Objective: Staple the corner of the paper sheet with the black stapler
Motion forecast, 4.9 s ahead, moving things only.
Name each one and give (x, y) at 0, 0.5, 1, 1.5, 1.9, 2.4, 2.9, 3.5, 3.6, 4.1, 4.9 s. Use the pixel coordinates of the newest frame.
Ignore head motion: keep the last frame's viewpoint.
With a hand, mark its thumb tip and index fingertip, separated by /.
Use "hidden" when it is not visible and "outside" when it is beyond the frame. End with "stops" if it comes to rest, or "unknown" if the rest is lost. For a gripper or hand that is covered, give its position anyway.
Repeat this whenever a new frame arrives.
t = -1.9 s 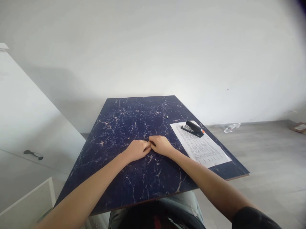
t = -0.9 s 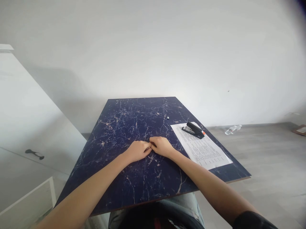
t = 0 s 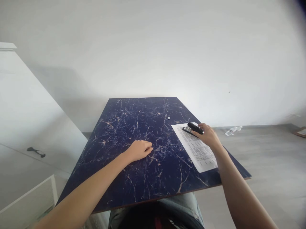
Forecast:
black stapler: (194, 129) (195, 129) (194, 129) (198, 126) (204, 125) (196, 126) (193, 128) (195, 127) (197, 127) (197, 128) (183, 130)
printed paper sheets: (199, 148) (199, 148) (199, 148) (199, 148) (199, 148) (199, 148) (199, 148) (199, 148) (199, 148) (199, 148) (185, 149)
right hand: (193, 131)/(198, 126) (196, 134)/(198, 130) (196, 133)/(198, 130) (200, 130)/(201, 129) (205, 127)/(205, 127) (203, 126)/(200, 125) (201, 128)/(200, 127) (203, 129)/(203, 128) (205, 128)/(205, 128) (201, 128)/(202, 127) (182, 132)/(184, 130)

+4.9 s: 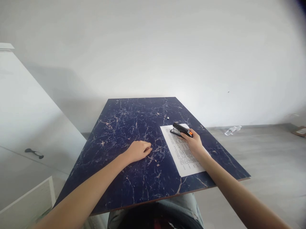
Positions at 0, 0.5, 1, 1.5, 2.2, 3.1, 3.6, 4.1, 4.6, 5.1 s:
black stapler: (182, 130) (176, 131) (174, 133) (175, 132) (125, 135) (114, 137) stops
printed paper sheets: (184, 150) (178, 151) (179, 151) (178, 151) (122, 156) (111, 158) stops
left hand: (150, 149)/(145, 152) (151, 149)/(145, 152) (151, 149)/(145, 152) (152, 150)/(146, 153) outside/(175, 222) outside/(173, 220) (181, 228)/(173, 217) stops
right hand: (181, 133)/(183, 130) (176, 135)/(178, 132) (175, 134)/(176, 132) (177, 138)/(177, 131) (130, 143)/(127, 136) (123, 137)/(125, 133) (136, 144)/(140, 147) (136, 146)/(141, 149) (136, 146)/(140, 149) (133, 145)/(137, 148)

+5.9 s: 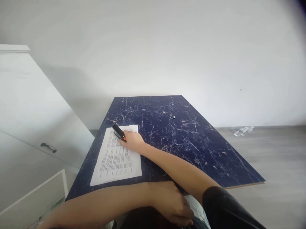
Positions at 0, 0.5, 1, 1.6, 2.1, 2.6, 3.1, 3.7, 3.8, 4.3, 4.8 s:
small silver staple strip: (174, 117) (174, 117) hidden hidden (173, 117) (126, 118) stops
left hand: (191, 227)/(181, 215) (191, 225)/(181, 214) (190, 226)/(179, 213) (189, 227)/(179, 213) (190, 227)/(180, 214) outside/(185, 223) outside/(183, 219) (190, 228)/(179, 214) (189, 228)/(179, 214) (188, 227)/(181, 215) (189, 227)/(181, 216)
right hand: (120, 140)/(125, 137) (118, 141)/(125, 137) (170, 118)/(169, 117) (174, 117)/(177, 114) (172, 117)/(172, 116) (126, 118)/(127, 117) (135, 122)/(136, 123) (146, 141)/(152, 143) (145, 141)/(152, 143) (140, 140)/(145, 141) (118, 142)/(124, 136)

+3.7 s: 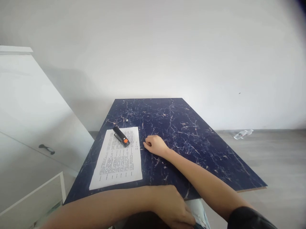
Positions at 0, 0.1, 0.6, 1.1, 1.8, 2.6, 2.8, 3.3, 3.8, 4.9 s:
black stapler: (121, 136) (121, 136) (121, 136) (120, 135) (153, 134) (158, 133) (158, 133) (162, 131) stops
printed paper sheets: (119, 157) (119, 157) (119, 157) (119, 157) (156, 152) (161, 148) (162, 149) (163, 153) stops
left hand: outside/(181, 220) outside/(181, 221) outside/(182, 221) outside/(183, 223) (194, 228)/(183, 216) (163, 159)/(159, 162) (163, 157)/(158, 162) (152, 134)/(151, 130) (155, 137)/(152, 129) (142, 128)/(149, 127)
right hand: (146, 143)/(153, 146) (146, 144)/(153, 146) (140, 142)/(146, 144) (118, 145)/(124, 138) (155, 140)/(158, 139) (161, 139)/(164, 137) (160, 139)/(164, 137) (165, 134)/(163, 132) (167, 126)/(163, 130) (164, 139)/(167, 134)

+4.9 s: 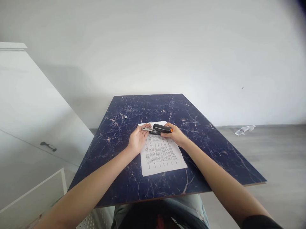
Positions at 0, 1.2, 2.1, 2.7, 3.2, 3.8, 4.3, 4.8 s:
black stapler: (160, 129) (155, 135) (162, 128) (161, 130) stops
dark staple strip: hidden hidden (134, 132) (136, 131) (139, 130) (148, 135) (159, 125) hidden
left hand: (140, 125)/(147, 124) (137, 126)/(146, 124) (134, 126)/(136, 122) (135, 125)/(138, 124) (138, 126)/(140, 125) (142, 126)/(151, 127) (144, 127)/(152, 127) (142, 128)/(145, 133)
right hand: (162, 135)/(165, 130) (162, 137)/(154, 133) (163, 134)/(166, 134) (161, 135)/(165, 134) (161, 135)/(165, 134) (153, 138)/(151, 135) (163, 124)/(162, 123) (179, 116)/(179, 113)

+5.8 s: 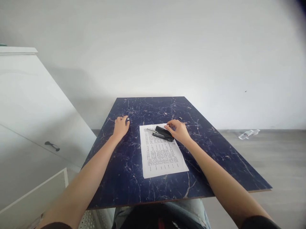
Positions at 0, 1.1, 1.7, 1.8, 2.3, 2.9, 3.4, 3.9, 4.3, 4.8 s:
small silver staple strip: (128, 119) (151, 128) hidden hidden hidden hidden hidden hidden hidden hidden
left hand: (129, 121)/(129, 117) (152, 131)/(154, 129) (153, 133)/(154, 133) (153, 133)/(154, 133) (152, 133)/(154, 133) (151, 133)/(154, 133) (145, 125)/(145, 128) (149, 130)/(149, 132) stops
right hand: (166, 126)/(167, 127) (163, 134)/(163, 131) (164, 134)/(163, 131) (164, 134)/(163, 131) (164, 134)/(163, 131) (164, 134)/(162, 131) (165, 137)/(164, 127) (170, 140)/(168, 133) stops

